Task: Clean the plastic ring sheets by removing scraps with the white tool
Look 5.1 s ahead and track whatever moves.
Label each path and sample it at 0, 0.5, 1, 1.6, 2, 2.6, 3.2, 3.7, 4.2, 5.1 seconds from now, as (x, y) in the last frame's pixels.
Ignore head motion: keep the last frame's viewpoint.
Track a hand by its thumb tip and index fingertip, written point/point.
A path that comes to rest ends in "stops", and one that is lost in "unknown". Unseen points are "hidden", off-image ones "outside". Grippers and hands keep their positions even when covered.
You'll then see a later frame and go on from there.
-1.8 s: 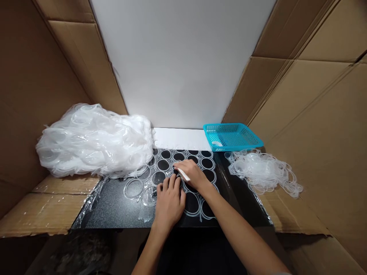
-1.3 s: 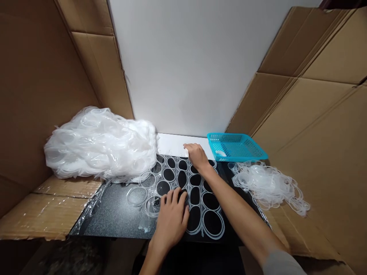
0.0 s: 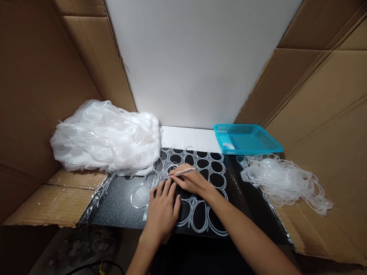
white pen-shaped tool: (182, 172) (179, 180) (184, 162) (182, 166) (178, 181) (190, 131) (185, 157) (192, 158) (198, 167) (175, 184)
left hand: (176, 195)/(178, 182) (176, 193)/(177, 181) (174, 195)/(177, 185) (175, 196)/(177, 183) (176, 194)/(177, 184) (175, 197)/(176, 186) (173, 179)/(172, 186) (166, 173)/(166, 179) (158, 169)/(156, 181) (162, 169)/(163, 173)
right hand: (171, 177)/(168, 178) (171, 176)/(168, 176) (171, 173)/(170, 176) (171, 174)/(169, 178) (172, 173)/(169, 173) (179, 137)/(175, 140) (169, 173)/(167, 175) (174, 167)/(169, 169) (181, 161)/(174, 160) (174, 174)/(167, 168)

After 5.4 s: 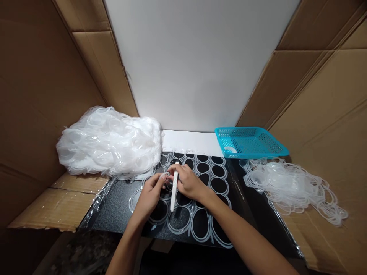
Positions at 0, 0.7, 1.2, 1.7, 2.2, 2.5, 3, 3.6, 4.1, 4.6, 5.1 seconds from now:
white pen-shaped tool: (174, 189) (177, 179) (180, 182) (181, 193) (184, 188) (187, 188) (182, 202) (234, 144) (231, 140) (231, 141) (230, 137)
translucent plastic ring sheet: (183, 196) (184, 197) (184, 197) (185, 196) (187, 198) (186, 198) (189, 199) (184, 193) (184, 187) (184, 190) (182, 191)
bunch of clear plastic rings: hidden hidden hidden (171, 178) (167, 180) (165, 184) (170, 190) (227, 141) (230, 144) (230, 146) (230, 152)
left hand: (168, 176)/(170, 181) (159, 177)/(157, 188) (164, 178)/(165, 185) (174, 177)/(173, 179) (168, 184)/(167, 183) (167, 185)/(165, 186) (177, 194)/(174, 192) (161, 196)/(162, 194) (167, 200)/(166, 197) (167, 200)/(167, 200) (165, 199)/(166, 201)
right hand: (172, 178)/(166, 174) (178, 169)/(176, 168) (176, 169)/(174, 167) (172, 179)/(168, 175) (169, 186)/(166, 176) (169, 190)/(167, 178) (172, 197)/(165, 186) (225, 139)/(223, 134) (231, 142)/(229, 140) (232, 144)/(230, 145) (233, 138)/(229, 139)

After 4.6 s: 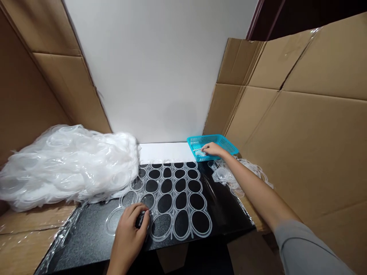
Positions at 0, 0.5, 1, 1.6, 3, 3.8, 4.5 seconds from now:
white pen-shaped tool: (201, 149) (199, 146) (157, 209) (158, 212) (163, 183) (139, 210) (138, 249)
translucent plastic ring sheet: (165, 199) (163, 199) (163, 205) stops
left hand: (149, 212)/(149, 212) (147, 212)/(148, 214) (130, 244)/(135, 240) (129, 255)/(136, 249) (139, 248)/(143, 248) (114, 256)/(118, 245) (114, 252)/(117, 243)
right hand: (202, 151)/(201, 153) (202, 146)/(199, 147) (141, 231)/(138, 229) (140, 230)/(141, 235) (151, 186)/(146, 186) (120, 230)/(116, 239) (117, 246)/(114, 244)

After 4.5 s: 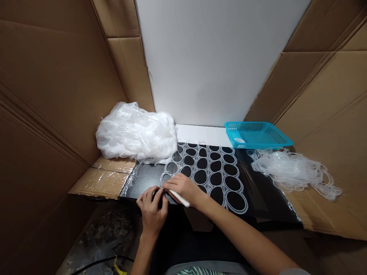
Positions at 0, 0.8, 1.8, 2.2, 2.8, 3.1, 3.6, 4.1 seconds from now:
white pen-shaped tool: (179, 198) hidden (181, 173) (180, 172) (180, 160) (180, 164) (182, 164) (180, 169)
left hand: (162, 194)/(164, 190) (164, 195)/(167, 194) (174, 187)/(174, 178) stops

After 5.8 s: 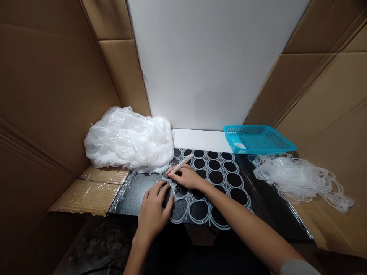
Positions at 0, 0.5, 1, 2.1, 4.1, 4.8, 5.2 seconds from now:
white pen-shaped tool: (181, 164) (181, 164) (180, 170) (185, 156) (198, 141) (196, 165) (197, 166)
translucent plastic ring sheet: (199, 186) (200, 185) (200, 185) (204, 195) (203, 194) (205, 196) (205, 197)
left hand: (171, 195)/(172, 186) (172, 195)/(172, 186) (173, 194)/(174, 184) (171, 205)/(170, 202) (171, 196)/(173, 193) (188, 200)/(189, 188) (189, 200)/(190, 188)
right hand: (169, 174)/(166, 177) (168, 174)/(166, 176) (168, 177)/(165, 178) (173, 163)/(168, 163) (190, 144)/(184, 146) (185, 177)/(182, 180) (185, 178)/(183, 181)

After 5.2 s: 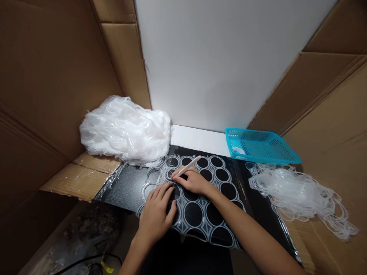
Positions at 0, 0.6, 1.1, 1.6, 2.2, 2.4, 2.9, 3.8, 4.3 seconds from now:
white pen-shaped tool: (188, 167) (189, 173) (184, 185) (209, 162) (205, 165) (205, 166) (204, 181) (225, 169) (223, 169)
bunch of clear plastic rings: (172, 175) (172, 176) (171, 173) (196, 161) (191, 172) (190, 172) (188, 172) (203, 173) (205, 171)
left hand: (173, 200)/(176, 188) (177, 201)/(178, 184) (176, 199)/(176, 186) (173, 198)/(175, 189) (188, 198)/(192, 190) (189, 199)/(193, 190) (191, 195)/(194, 188) (190, 193)/(190, 185) (211, 203)/(213, 192)
right hand: (174, 178)/(171, 180) (174, 180)/(170, 182) (173, 174)/(169, 172) (193, 165)/(189, 165) (191, 177)/(189, 178) (190, 178)/(188, 180) (189, 181)/(184, 181) (206, 174)/(202, 175) (206, 177)/(203, 180)

